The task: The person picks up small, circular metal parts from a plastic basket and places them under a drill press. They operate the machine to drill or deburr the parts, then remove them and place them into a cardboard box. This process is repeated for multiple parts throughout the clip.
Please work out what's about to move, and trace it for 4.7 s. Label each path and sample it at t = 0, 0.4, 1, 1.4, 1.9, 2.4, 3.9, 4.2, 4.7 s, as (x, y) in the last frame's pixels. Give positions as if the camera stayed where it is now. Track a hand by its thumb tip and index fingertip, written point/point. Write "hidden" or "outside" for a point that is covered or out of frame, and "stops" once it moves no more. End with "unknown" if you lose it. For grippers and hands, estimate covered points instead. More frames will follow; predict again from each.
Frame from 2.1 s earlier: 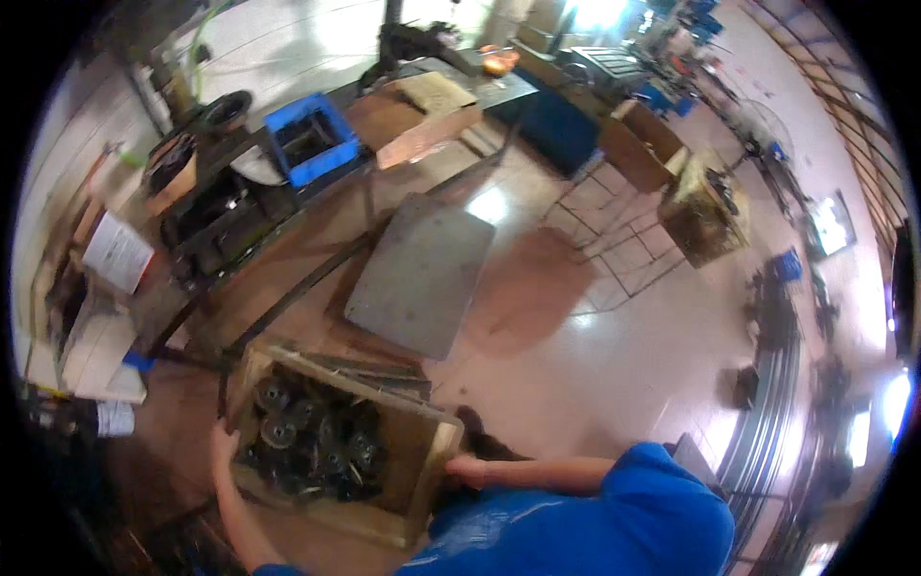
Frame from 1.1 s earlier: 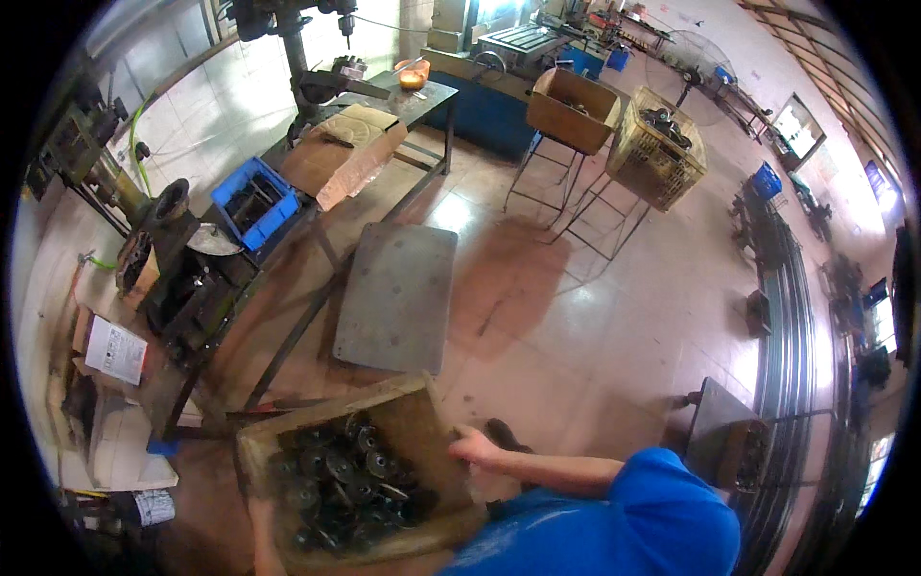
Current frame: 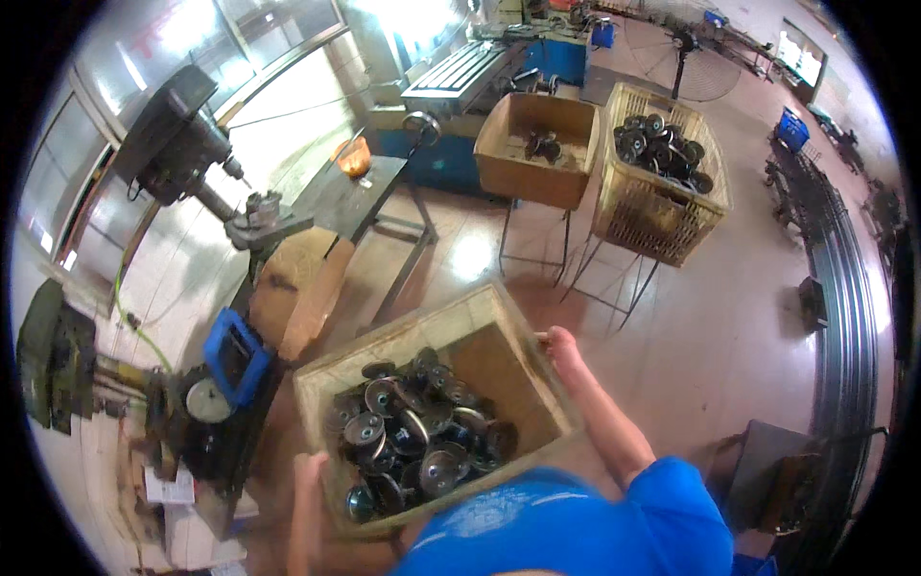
cream solid plastic crate of metal discs: (432, 410) (449, 256) (470, 114) (464, 102) (463, 99) (451, 76) (461, 70) stops
left hand: (324, 461)/(327, 460) (332, 279)/(331, 277) (382, 99)/(382, 103) (419, 73)/(417, 74) (458, 62)/(452, 66) (450, 45)/(454, 40) (657, 193)/(671, 193) (681, 191)/(688, 189) (695, 200)/(694, 194)
right hand: (548, 334)/(530, 339) (590, 209)/(577, 205) (595, 104)/(582, 94) (557, 109)/(556, 102) (485, 87)/(493, 89) (423, 84)/(426, 90) (524, 444)/(520, 442) (658, 431)/(657, 429) (744, 386)/(740, 387)

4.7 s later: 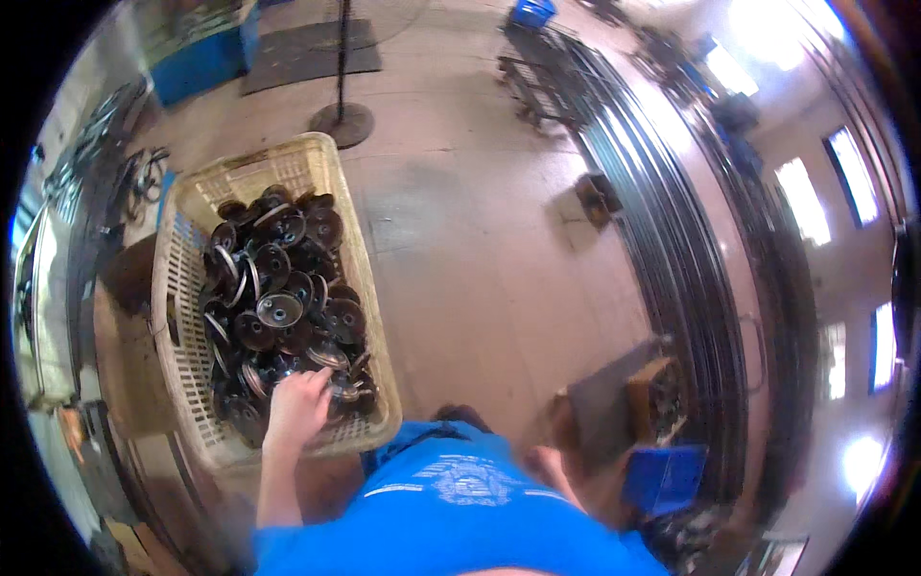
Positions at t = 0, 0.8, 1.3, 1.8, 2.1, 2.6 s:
left hand: (329, 393)/(326, 374) (346, 219)/(336, 210) (280, 224)/(269, 224) (228, 156)/(215, 156) (217, 14)/(212, 3) (148, 1)/outside
right hand: (528, 453)/(524, 451) (447, 216)/(443, 216) (412, 145)/(405, 148) (296, 104)/(285, 112) (260, 105)/(252, 114) (221, 96)/(214, 108)

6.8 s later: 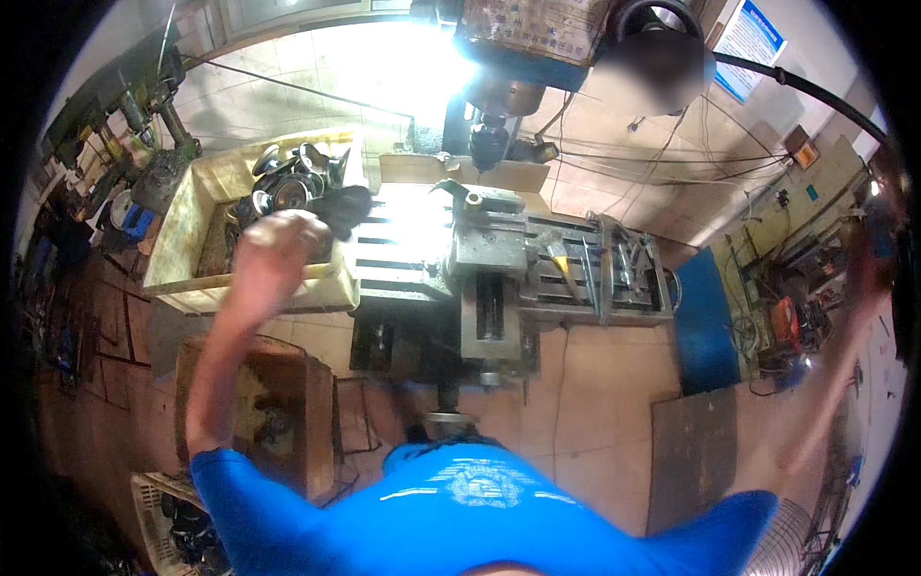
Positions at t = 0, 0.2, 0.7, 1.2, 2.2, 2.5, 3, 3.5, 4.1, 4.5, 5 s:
round metal disc part: (340, 210) (478, 287) (485, 287) (460, 249) (455, 187) (455, 189) (452, 189) (461, 191) stops
long drill press feed lever: (809, 89) (809, 89) (809, 89) (809, 89) (809, 89) (809, 89) (809, 89) (754, 139) (687, 192) (675, 195) (672, 195)
left hand: (310, 242)/(315, 229) (428, 310)/(437, 299) (446, 290)/(450, 272) (439, 246)/(441, 231) (452, 180)/(445, 170) (459, 188)/(444, 170) (453, 191)/(441, 172) (454, 185)/(447, 174) stops

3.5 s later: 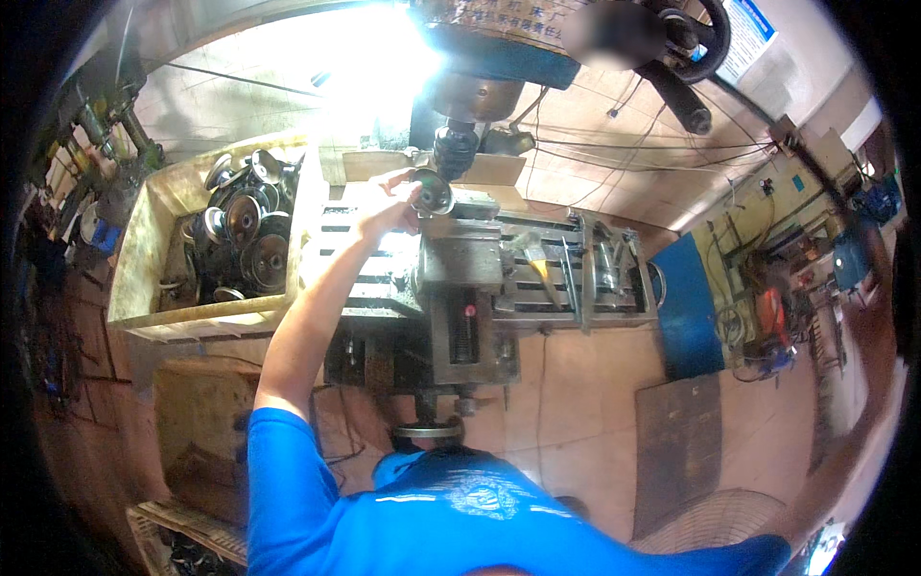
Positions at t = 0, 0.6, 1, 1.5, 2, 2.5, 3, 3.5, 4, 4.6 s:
long drill press feed lever: (768, 152) (687, 204) (671, 204) (667, 203) (663, 202) (661, 203) (658, 204) (655, 203) (653, 203) (644, 200)

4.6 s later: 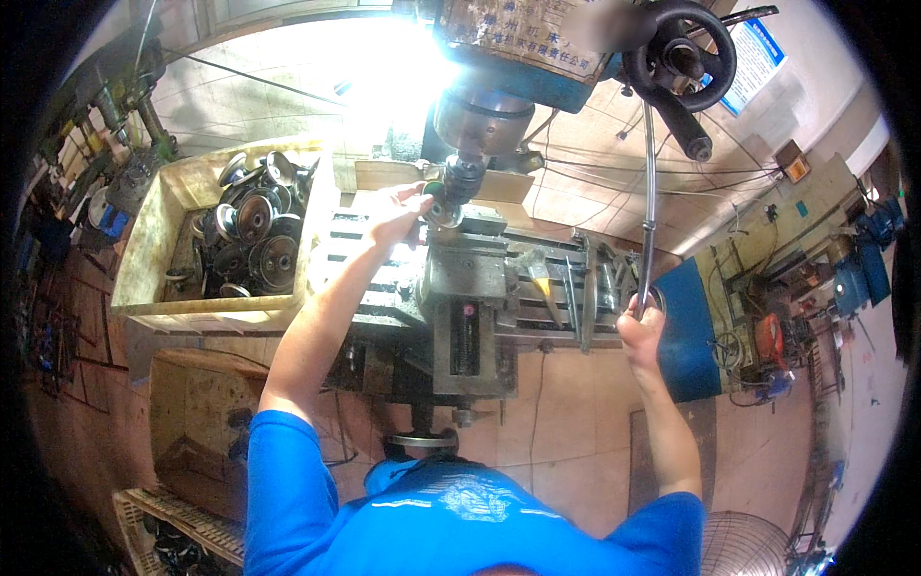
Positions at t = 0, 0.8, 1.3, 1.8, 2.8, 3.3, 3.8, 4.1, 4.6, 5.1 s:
round metal disc part: (442, 206) (442, 207) (442, 206) (441, 202) (358, 391) (420, 435) (432, 437) (418, 435) (402, 450) (405, 453)
long drill press feed lever: (649, 223) (635, 212) (657, 224) (818, 165) hidden hidden hidden hidden hidden hidden
small thin metal pin tool: hidden hidden hidden hidden hidden hidden hidden (385, 397) (404, 456) (408, 457)
left hand: (432, 201)/(424, 187) (433, 201)/(424, 186) (435, 200)/(427, 186) (437, 197)/(431, 184) (342, 389)/(355, 374) (387, 407)/(389, 406) (384, 385)/(379, 378) (376, 405)/(375, 405) (392, 460)/(400, 453) (390, 459)/(399, 453)
right hand: (624, 317)/(634, 313) (606, 294)/(612, 291) (635, 326)/(642, 318) (863, 351)/(887, 298) (448, 487)/(430, 473) (437, 462)/(428, 450) (445, 459)/(442, 451) (443, 463)/(433, 455) (432, 476)/(414, 464) (436, 481)/(417, 466)

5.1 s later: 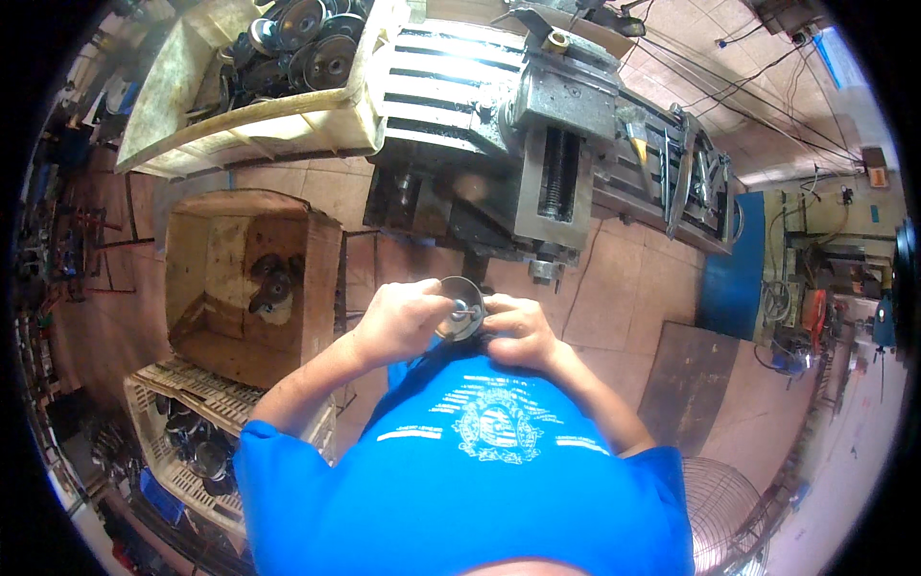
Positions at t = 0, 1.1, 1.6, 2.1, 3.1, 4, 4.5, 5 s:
round metal disc part: (459, 308) (461, 306) (458, 304) (466, 302) (245, 283) hidden hidden hidden
round metal disc part: hidden hidden hidden hidden hidden hidden (309, 6) (367, 14)
small thin metal pin tool: (462, 314) hidden (454, 295) hidden hidden hidden hidden hidden
left hand: (439, 315)/(451, 307) (457, 313)/(462, 307) (436, 306)/(440, 300) (431, 221)/(424, 215) (235, 288)/(235, 282) (185, 119)/(182, 97) (302, 22)/(306, 22) (332, 33)/(355, 12)
right hand: (491, 349)/(470, 326) (488, 345)/(470, 326) (488, 338)/(475, 327) (493, 339)/(482, 325) (479, 327)/(454, 300) (474, 344)/(453, 317) (514, 339)/(507, 315) (543, 337)/(533, 314)

